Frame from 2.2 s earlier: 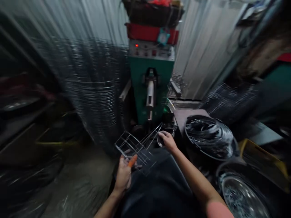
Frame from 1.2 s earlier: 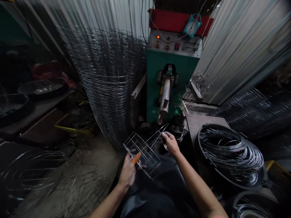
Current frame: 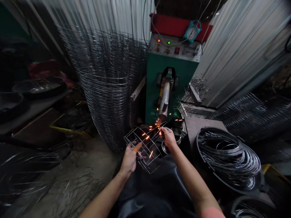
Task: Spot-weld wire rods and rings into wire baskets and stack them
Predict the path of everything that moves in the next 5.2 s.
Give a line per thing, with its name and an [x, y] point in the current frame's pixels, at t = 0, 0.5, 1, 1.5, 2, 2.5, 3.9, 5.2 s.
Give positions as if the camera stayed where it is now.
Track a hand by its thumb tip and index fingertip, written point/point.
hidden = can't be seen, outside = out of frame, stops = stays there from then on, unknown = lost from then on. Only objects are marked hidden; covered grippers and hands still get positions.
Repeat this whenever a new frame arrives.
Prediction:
wire basket with arched handle: [143, 148] [144, 148] [144, 148] [141, 145] [139, 143] [131, 177] [128, 171] [128, 167]
left hand: [141, 145]/[136, 142] [142, 144]/[136, 142] [142, 144]/[136, 142] [139, 141]/[133, 138] [137, 138]/[132, 135] [117, 165]/[120, 162] [110, 182]/[116, 176] [121, 177]/[117, 162]
right hand: [161, 127]/[161, 131] [163, 127]/[162, 126] [163, 127]/[162, 126] [161, 125]/[161, 125] [162, 125]/[161, 124] [182, 146]/[179, 142] [148, 186]/[147, 184] unknown

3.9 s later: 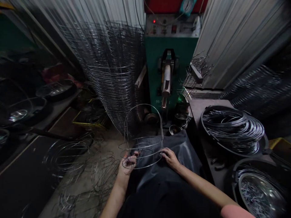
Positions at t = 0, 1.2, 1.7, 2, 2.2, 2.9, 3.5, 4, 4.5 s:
wire basket with arched handle: [143, 145] [142, 137] [148, 140] [155, 132] [154, 135] [151, 140] [154, 142] [153, 136] [154, 131]
left hand: [130, 153]/[134, 150] [139, 143]/[134, 135] [145, 145]/[140, 134] [152, 136]/[148, 128] [150, 138]/[146, 132] [147, 145]/[144, 136] [166, 129]/[160, 122] [166, 122]/[163, 120] [165, 115]/[162, 115]

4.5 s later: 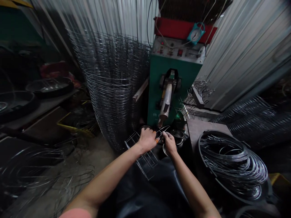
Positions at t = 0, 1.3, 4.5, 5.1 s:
wire basket with arched handle: [143, 156] [139, 150] hidden hidden
round wire basket frame: hidden hidden [102, 81] [106, 127]
left hand: [160, 138]/[156, 136] [158, 131]/[153, 131] [118, 72]/[116, 75] [52, 117]/[58, 122]
right hand: [163, 132]/[163, 136] [159, 155]/[157, 156] unknown

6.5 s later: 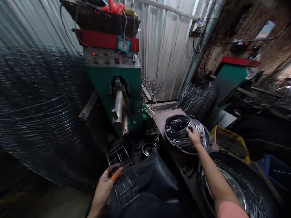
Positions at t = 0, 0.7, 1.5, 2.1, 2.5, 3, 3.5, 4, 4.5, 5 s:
round wire basket frame: [123, 176] [125, 173] [121, 174] [123, 168] [120, 173] [113, 184] [106, 187] [107, 184] [103, 191] [103, 193]
arched wire handle: hidden hidden hidden hidden hidden [184, 132] [123, 169] [123, 166] [120, 170] [121, 174]
left hand: [123, 168]/[120, 165] [125, 167]/[123, 164] [122, 172]/[120, 167] [123, 169]/[121, 166] [121, 176]/[119, 171] [105, 180]/[111, 172] [86, 177]/[108, 173] [90, 175]/[109, 175] [84, 178]/[104, 178] [91, 180]/[105, 181]
right hand: [185, 129]/[186, 127] [189, 123]/[194, 122] [194, 126]/[198, 125] [193, 123]/[196, 123] unknown

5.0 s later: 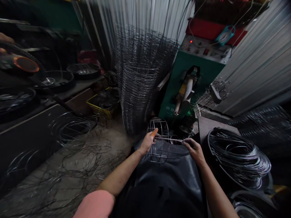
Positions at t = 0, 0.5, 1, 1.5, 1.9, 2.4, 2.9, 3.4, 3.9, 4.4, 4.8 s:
round wire basket frame: [158, 141] [159, 140] [162, 136] [165, 125] [168, 123] stops
arched wire handle: [170, 139] [172, 137] [182, 130] [183, 123] [182, 125] [183, 122] stops
left hand: [157, 129]/[159, 136] [163, 135]/[159, 139] [164, 127]/[159, 131] [170, 118]/[164, 121] [172, 116]/[166, 119] [173, 114]/[167, 116] stops
right hand: [184, 142]/[184, 143] [184, 140]/[183, 140] [197, 129]/[194, 128] [191, 121]/[188, 121] [188, 121]/[186, 122] [189, 119]/[187, 120] [189, 118]/[187, 119] [188, 117]/[186, 119] [189, 118]/[187, 119] [189, 118]/[187, 119] [189, 118]/[188, 116]

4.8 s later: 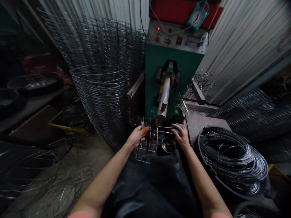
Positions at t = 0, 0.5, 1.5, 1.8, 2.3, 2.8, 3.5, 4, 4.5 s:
round wire basket frame: [147, 140] [147, 138] [147, 135] [147, 134] [147, 133] [144, 140] [138, 185] [144, 160] [146, 157]
arched wire handle: [166, 134] [166, 133] [166, 130] [166, 128] [166, 128] [163, 136] [172, 137] [175, 142] [168, 143]
left hand: [151, 127]/[145, 129] [151, 127]/[147, 129] [150, 123]/[146, 126] [150, 122]/[146, 124] [151, 120]/[146, 122] [145, 132]/[142, 134] [129, 152]/[136, 156] [138, 180]/[137, 158] [146, 155]/[141, 142]
right hand: [172, 129]/[170, 125] [170, 133]/[167, 132] [172, 130]/[170, 130] [171, 128]/[170, 128] [171, 126]/[170, 127] [169, 137]/[168, 138] [208, 187]/[196, 185] [194, 141]/[184, 143] [172, 137]/[172, 135]

